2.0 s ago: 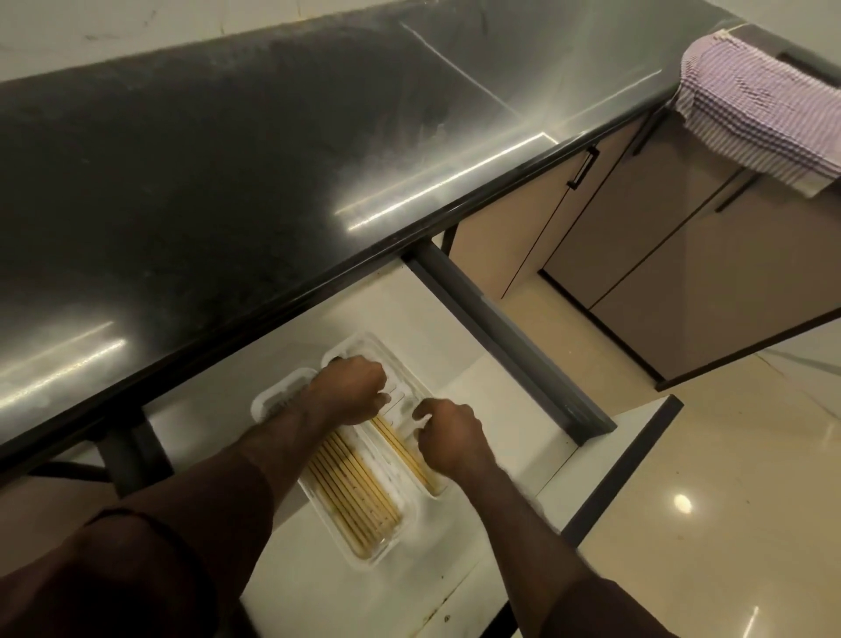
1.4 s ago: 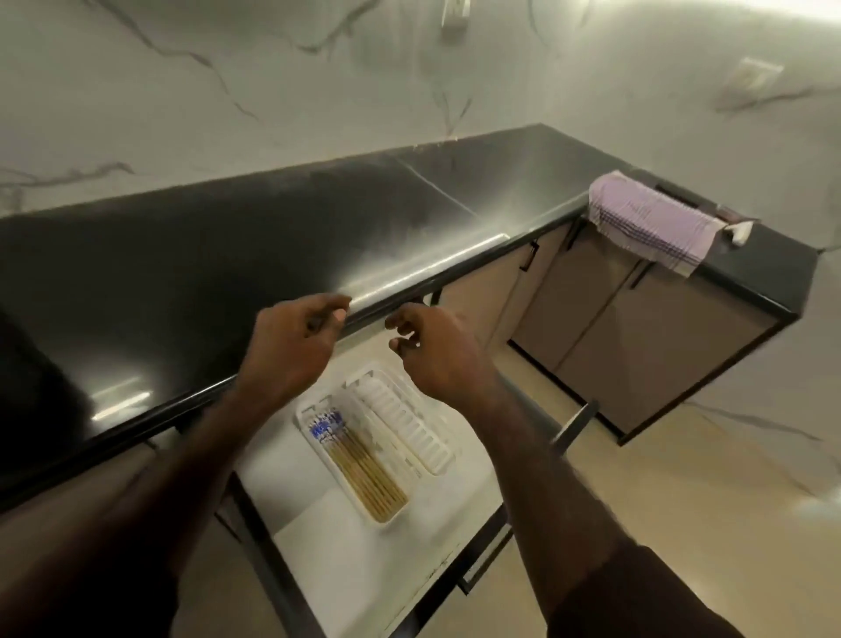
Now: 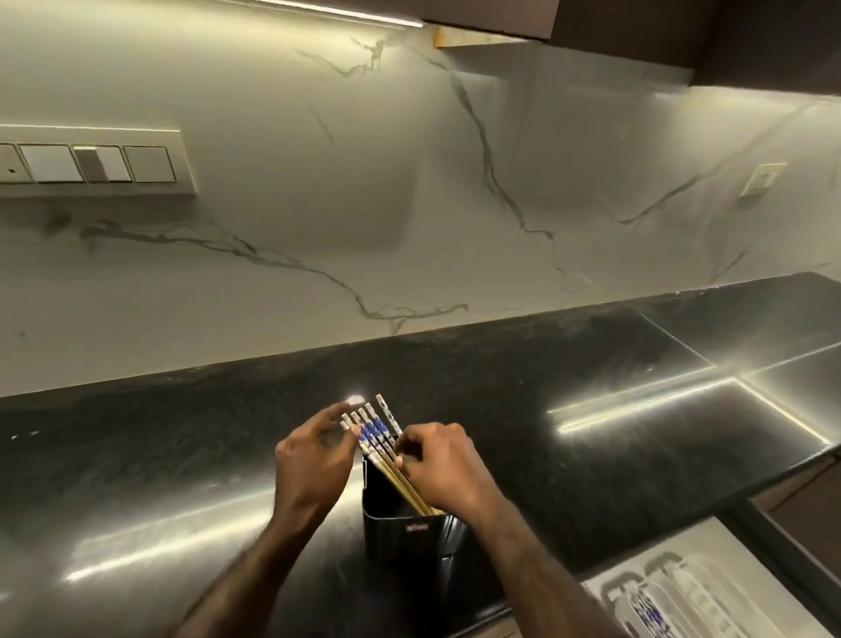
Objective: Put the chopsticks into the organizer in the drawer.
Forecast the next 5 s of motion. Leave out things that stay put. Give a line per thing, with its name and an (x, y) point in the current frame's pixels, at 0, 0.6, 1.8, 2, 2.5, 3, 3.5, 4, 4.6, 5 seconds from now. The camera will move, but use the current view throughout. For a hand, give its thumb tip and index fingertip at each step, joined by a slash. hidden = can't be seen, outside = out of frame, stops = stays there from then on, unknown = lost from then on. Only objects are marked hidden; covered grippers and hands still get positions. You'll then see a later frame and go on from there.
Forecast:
bunch of wooden chopsticks with blue-white tops: (399, 460) (385, 432) (387, 449) (379, 419) (445, 403) (795, 618) outside outside outside outside
left hand: (360, 430)/(354, 401) (364, 430)/(349, 403) (365, 397)/(359, 376) (371, 358)/(369, 334) (441, 315)/(443, 283) (807, 496)/(801, 433) outside outside (771, 589)/(726, 538) (744, 614)/(717, 560)
right hand: (399, 455)/(393, 443) (379, 464)/(378, 451) (380, 435)/(384, 431) (381, 425)/(374, 416) (449, 436)/(435, 435) outside/(718, 615) outside outside outside outside

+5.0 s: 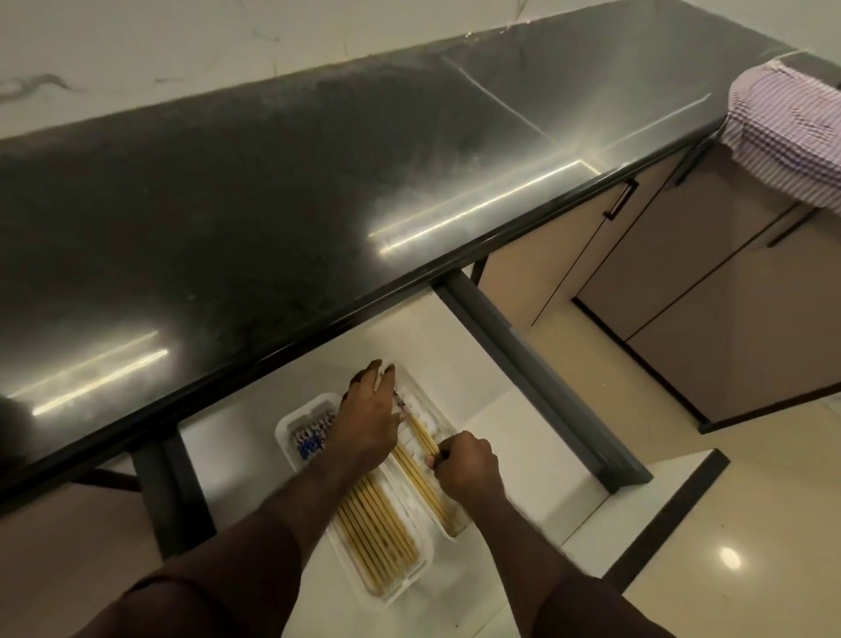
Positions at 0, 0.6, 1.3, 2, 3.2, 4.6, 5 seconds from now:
bunch of wooden chopsticks with blue-white tops: (424, 441) (418, 444) (422, 441) (416, 457) (407, 465) stops
left hand: (405, 410)/(392, 361) (397, 420)/(406, 413) (410, 413)/(418, 404) (397, 419)/(405, 411) unknown
right hand: (426, 453)/(434, 462) (421, 454)/(430, 460) (415, 477)/(434, 435) (411, 473)/(424, 445) unknown

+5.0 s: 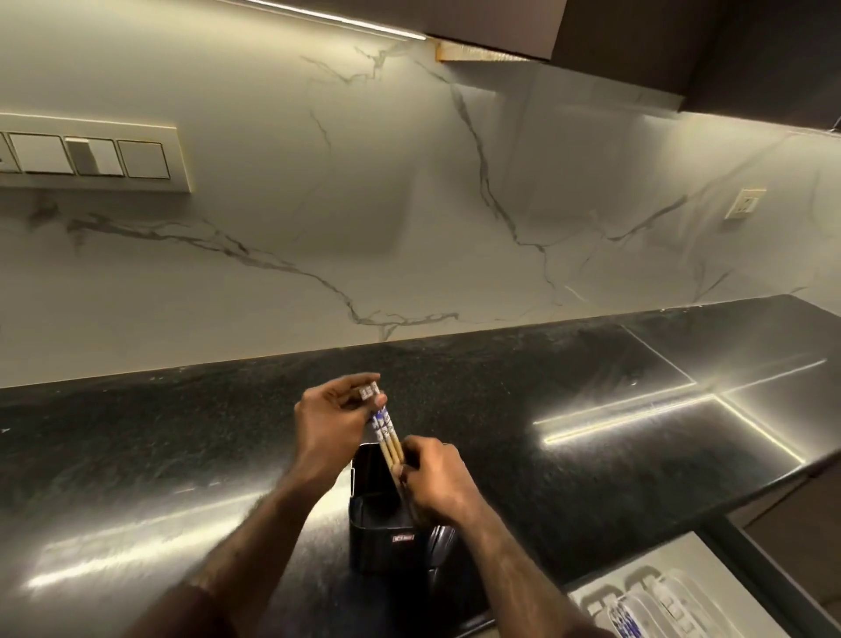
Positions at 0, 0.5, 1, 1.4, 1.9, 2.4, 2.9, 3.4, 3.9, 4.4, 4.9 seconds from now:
bunch of wooden chopsticks with blue-white tops: (392, 447) (482, 415) outside outside outside outside outside outside outside outside outside
left hand: (381, 405)/(378, 377) (498, 342)/(505, 303) (825, 443)/(830, 395) outside outside (741, 626)/(695, 570) outside/(695, 610) outside/(688, 608) outside/(684, 609) outside/(701, 608) outside/(726, 609)
right hand: (397, 465)/(390, 453) (460, 433)/(452, 425) (762, 590)/(739, 578) outside outside outside outside outside outside outside outside

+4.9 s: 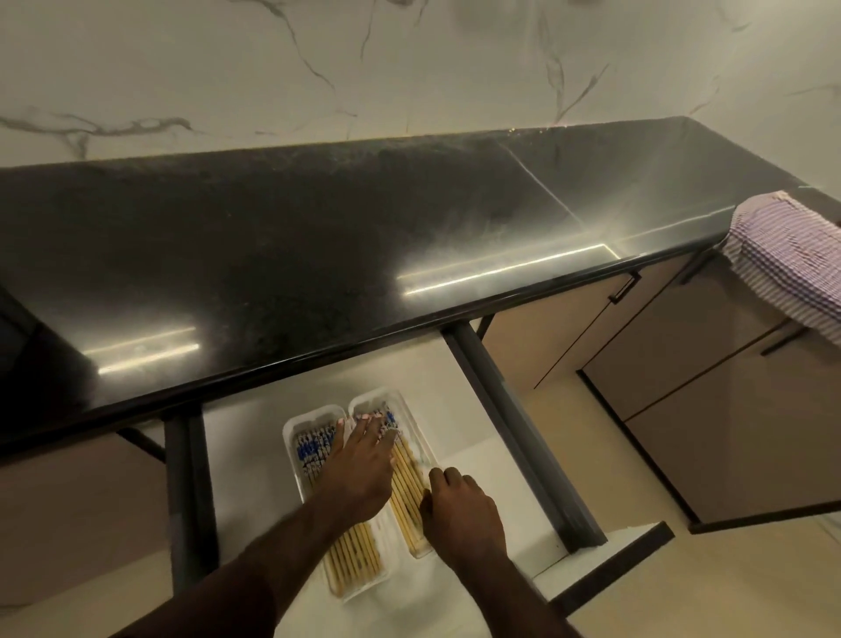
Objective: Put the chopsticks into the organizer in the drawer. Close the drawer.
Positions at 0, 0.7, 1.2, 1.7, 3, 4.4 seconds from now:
kitchen drawer with black handle: (374, 493) (374, 493) (374, 493) (374, 493) (351, 423) (331, 382)
left hand: (394, 451)/(393, 415) outside/(356, 566) outside outside (308, 579)/(270, 525) (243, 423)/(195, 377)
right hand: (416, 491)/(424, 470) (473, 593)/(475, 556) outside outside (405, 551)/(402, 533) (355, 402)/(346, 383)

